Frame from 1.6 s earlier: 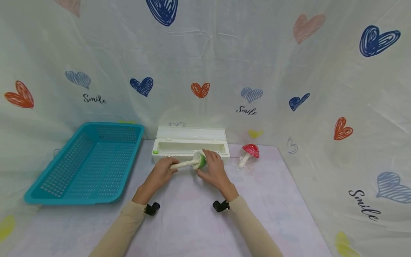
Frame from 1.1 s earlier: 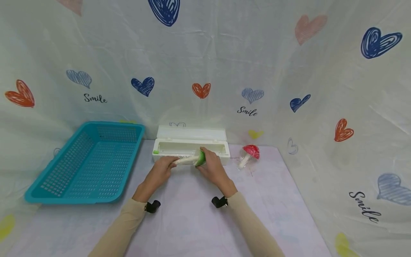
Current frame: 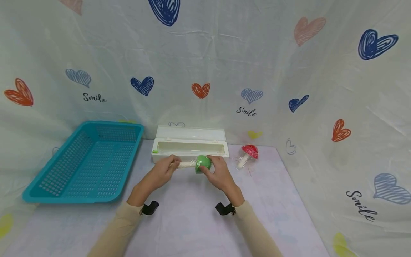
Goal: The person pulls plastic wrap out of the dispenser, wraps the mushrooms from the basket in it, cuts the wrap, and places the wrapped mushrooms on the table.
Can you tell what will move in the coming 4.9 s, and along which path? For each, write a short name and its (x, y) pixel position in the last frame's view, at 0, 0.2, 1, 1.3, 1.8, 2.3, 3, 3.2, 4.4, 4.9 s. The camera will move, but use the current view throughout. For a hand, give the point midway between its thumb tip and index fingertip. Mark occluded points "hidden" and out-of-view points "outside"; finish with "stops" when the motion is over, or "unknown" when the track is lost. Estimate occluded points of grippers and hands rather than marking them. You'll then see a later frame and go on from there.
green-capped toy mushroom: (196, 164) (193, 169) (191, 170) (192, 170) (186, 171) (182, 173) stops
clear plastic wrap sheet: (189, 160) (188, 164) (187, 167) (186, 167) (181, 166) stops
left hand: (178, 164) (179, 173) (171, 176) (170, 176) (161, 164) (153, 153) (156, 163) (156, 159) (159, 159) (158, 163)
right hand: (199, 162) (198, 167) (195, 169) (194, 171) (191, 163) (170, 150) stops

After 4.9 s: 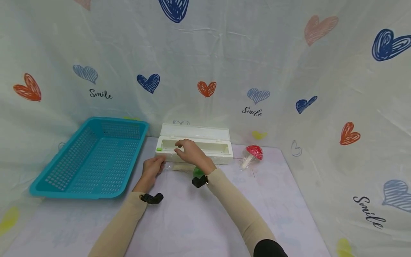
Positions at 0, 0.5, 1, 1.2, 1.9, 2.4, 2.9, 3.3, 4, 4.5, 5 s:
clear plastic wrap sheet: (182, 166) (184, 166) (185, 174) (183, 174) (184, 172) (184, 172) (184, 170) stops
left hand: (162, 161) (167, 175) (157, 187) (156, 188) (165, 163) (159, 177) (158, 181) (155, 182) (156, 152) (160, 147) (158, 147)
right hand: (172, 148) (174, 150) (174, 150) (173, 150) (173, 150) (172, 150) (172, 151) (176, 148) (171, 144) (160, 146) (155, 149)

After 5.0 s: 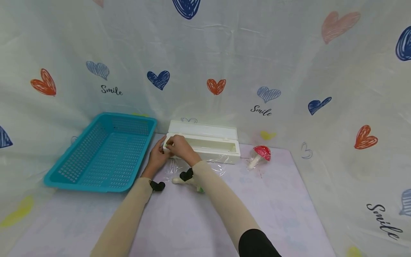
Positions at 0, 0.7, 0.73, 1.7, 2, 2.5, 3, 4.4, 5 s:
green-capped toy mushroom: (191, 183) (191, 183) (191, 183) (191, 183) (191, 183) (191, 183) (191, 183) (198, 181) (200, 181)
clear plastic wrap sheet: (184, 168) (184, 168) (184, 168) (184, 168) (184, 168) (184, 168) (184, 168) (204, 167) (201, 174)
small green slide cutter: (167, 146) (175, 147) (175, 147) (187, 148) (188, 148) (212, 149) (233, 151) (238, 152) (238, 152)
left hand: (166, 143) (170, 146) (171, 146) (171, 150) (171, 149) (171, 149) (172, 149) (182, 184) (182, 186)
right hand: (163, 146) (171, 147) (171, 147) (183, 149) (185, 149) (209, 151) (230, 153) (200, 186) (202, 179)

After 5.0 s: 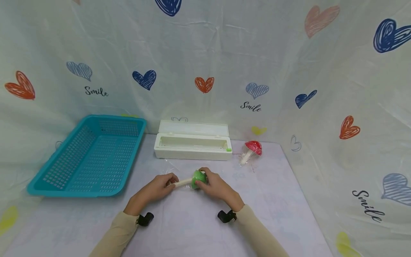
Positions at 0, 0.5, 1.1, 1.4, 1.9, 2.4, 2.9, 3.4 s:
green-capped toy mushroom: (192, 181) (190, 176) (190, 172) (190, 172) (195, 171) (206, 170) (224, 168) (237, 169)
clear plastic wrap sheet: (188, 176) (187, 174) (190, 172) (190, 172) (195, 171) (206, 170) (225, 168) (238, 169)
left hand: (174, 187) (172, 184) (171, 180) (174, 182) (178, 177) (184, 179) (203, 173) (217, 176)
right hand: (194, 178) (197, 173) (202, 169) (200, 172) (205, 170) (217, 168) (236, 166) (251, 167)

